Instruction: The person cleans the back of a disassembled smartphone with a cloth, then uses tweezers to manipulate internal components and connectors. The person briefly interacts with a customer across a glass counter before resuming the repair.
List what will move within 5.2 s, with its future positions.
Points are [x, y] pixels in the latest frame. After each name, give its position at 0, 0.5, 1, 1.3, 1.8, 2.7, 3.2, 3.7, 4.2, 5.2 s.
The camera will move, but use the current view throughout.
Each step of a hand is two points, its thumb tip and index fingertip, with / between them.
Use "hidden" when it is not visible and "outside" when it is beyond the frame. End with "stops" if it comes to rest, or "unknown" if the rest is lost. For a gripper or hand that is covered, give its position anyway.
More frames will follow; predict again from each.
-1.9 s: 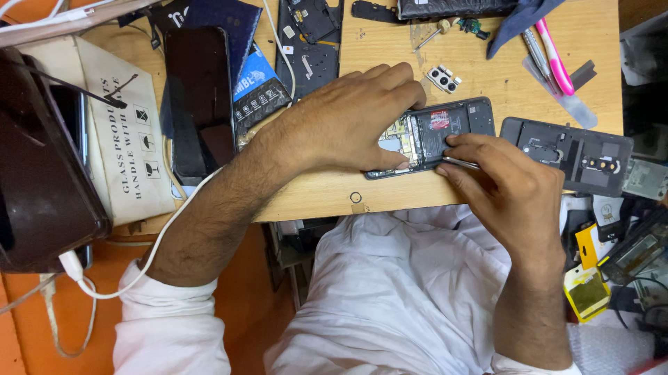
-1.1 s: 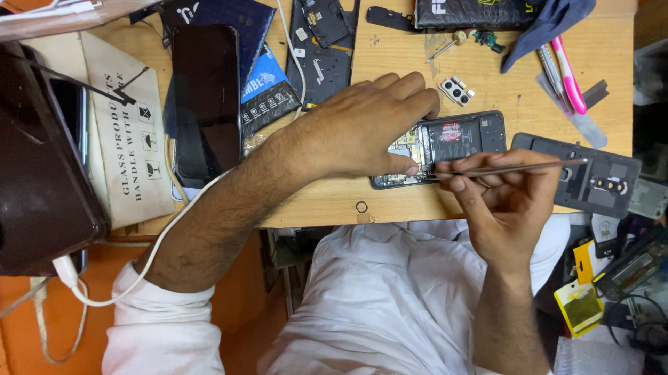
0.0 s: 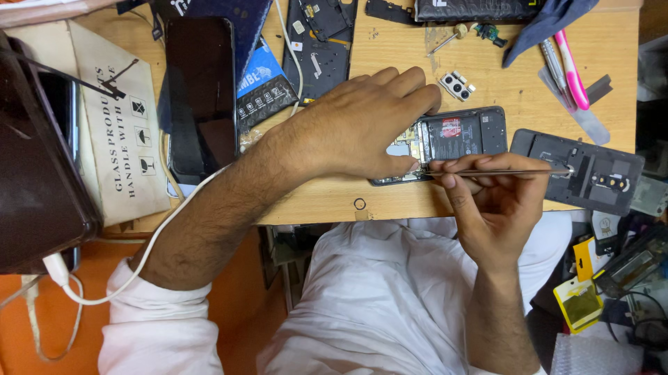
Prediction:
opened black smartphone with exposed battery and circuit board: [436, 146] [436, 145] [436, 144] [434, 144] [441, 139] [415, 123] [419, 134] [438, 145] stops
long metal tweezers: [495, 173] [496, 173] [496, 174] [493, 176] [496, 174] [465, 156] [462, 162] [507, 170] [502, 187] [496, 183]
left hand: [406, 165]/[429, 105] [410, 165]/[431, 95] [413, 165]/[428, 98] [410, 167]/[427, 96] [410, 175]/[429, 98] [394, 158]/[411, 85] [404, 174]/[407, 93] [418, 164]/[427, 105] [414, 153]/[428, 109] [399, 171]/[432, 102]
right hand: [448, 176]/[486, 168] [447, 175]/[487, 168] [449, 175]/[487, 170] [447, 176]/[486, 171] [447, 176]/[485, 166] [445, 177]/[458, 170] [446, 180]/[455, 166] [458, 173]/[501, 167] [450, 184]/[492, 177] [448, 178]/[486, 176]

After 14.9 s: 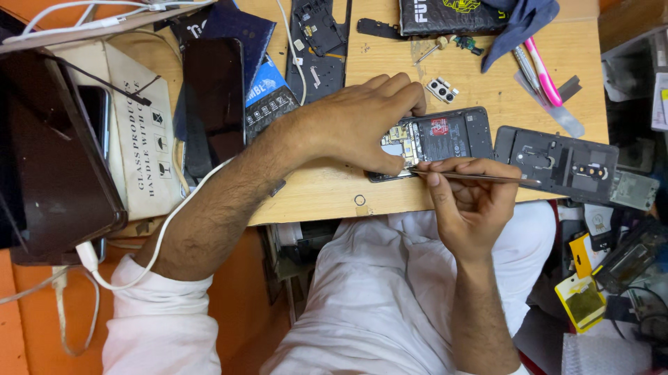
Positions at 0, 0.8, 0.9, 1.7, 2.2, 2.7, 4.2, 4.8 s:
long metal tweezers: [476, 177] [483, 176] [483, 177] [479, 178] [491, 168] [481, 171] [490, 161] [509, 156]
left hand: [395, 168]/[413, 110] [391, 169]/[413, 112] [391, 169]/[413, 112] [391, 169]/[414, 110] [388, 169]/[412, 109] [389, 168]/[410, 111] [387, 165]/[408, 113] [434, 183]/[433, 157]
right hand: [436, 174]/[469, 166] [443, 174]/[476, 166] [443, 175]/[476, 167] [440, 176]/[471, 168] [445, 172]/[480, 161] [439, 169]/[470, 167] [457, 172]/[485, 158] [488, 159]/[512, 148]

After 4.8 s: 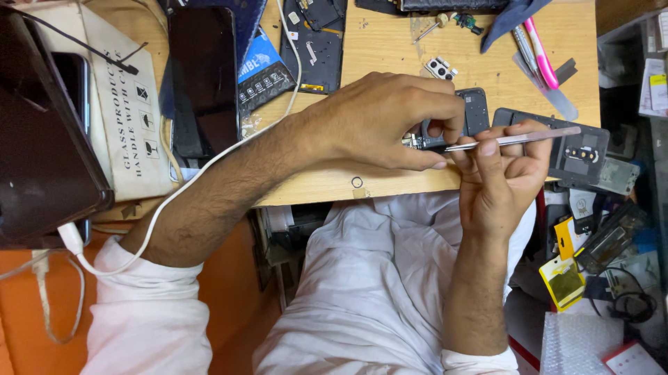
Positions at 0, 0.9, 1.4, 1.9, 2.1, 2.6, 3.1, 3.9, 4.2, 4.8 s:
opened black smartphone with exposed battery and circuit board: [430, 128] [430, 128] [422, 122] stops
long metal tweezers: [511, 140] [491, 153] [461, 162] [460, 162] [459, 162] [459, 164] [456, 168] [450, 174] stops
left hand: [436, 164]/[436, 138] [414, 116]/[418, 88] [381, 148]/[410, 92] [380, 151]/[409, 93] [377, 151]/[409, 94] [379, 152]/[408, 93] [376, 150]/[407, 91] [372, 156]/[405, 91] [377, 158]/[409, 90] [375, 161]/[410, 88]
right hand: [490, 141]/[514, 131] [444, 151]/[482, 147] [421, 158]/[451, 154] [418, 158]/[446, 155] [418, 158]/[445, 155] [417, 158]/[447, 153] [417, 160]/[440, 158] [414, 164]/[438, 165] stops

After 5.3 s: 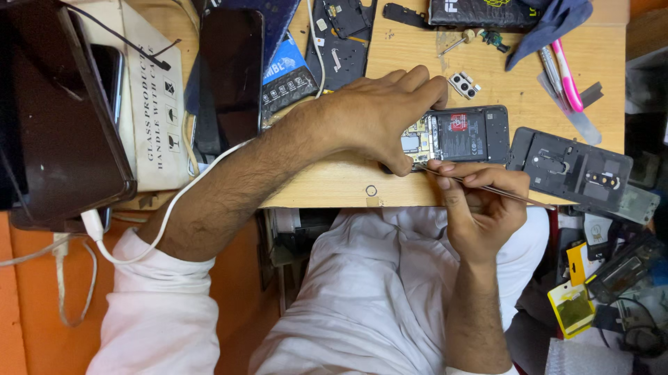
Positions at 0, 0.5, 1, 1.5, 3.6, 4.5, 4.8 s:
opened black smartphone with exposed battery and circuit board: [444, 138] [445, 138] [449, 140] [450, 144] [408, 116] [468, 134] [467, 133]
long metal tweezers: [488, 189] [484, 188] [481, 188] [604, 192] [496, 116] [564, 187] [546, 192]
left hand: [391, 172]/[436, 100] [393, 170]/[435, 100] [411, 152]/[436, 106] [447, 77]/[430, 69] [418, 134]/[417, 109] [476, 122]/[482, 87] [477, 116]/[488, 78]
right hand: [444, 177]/[476, 180] [443, 176]/[472, 179] [444, 178]/[473, 178] [593, 178]/[607, 183] [468, 134]/[477, 128] [535, 161]/[568, 172] [518, 153]/[555, 169]

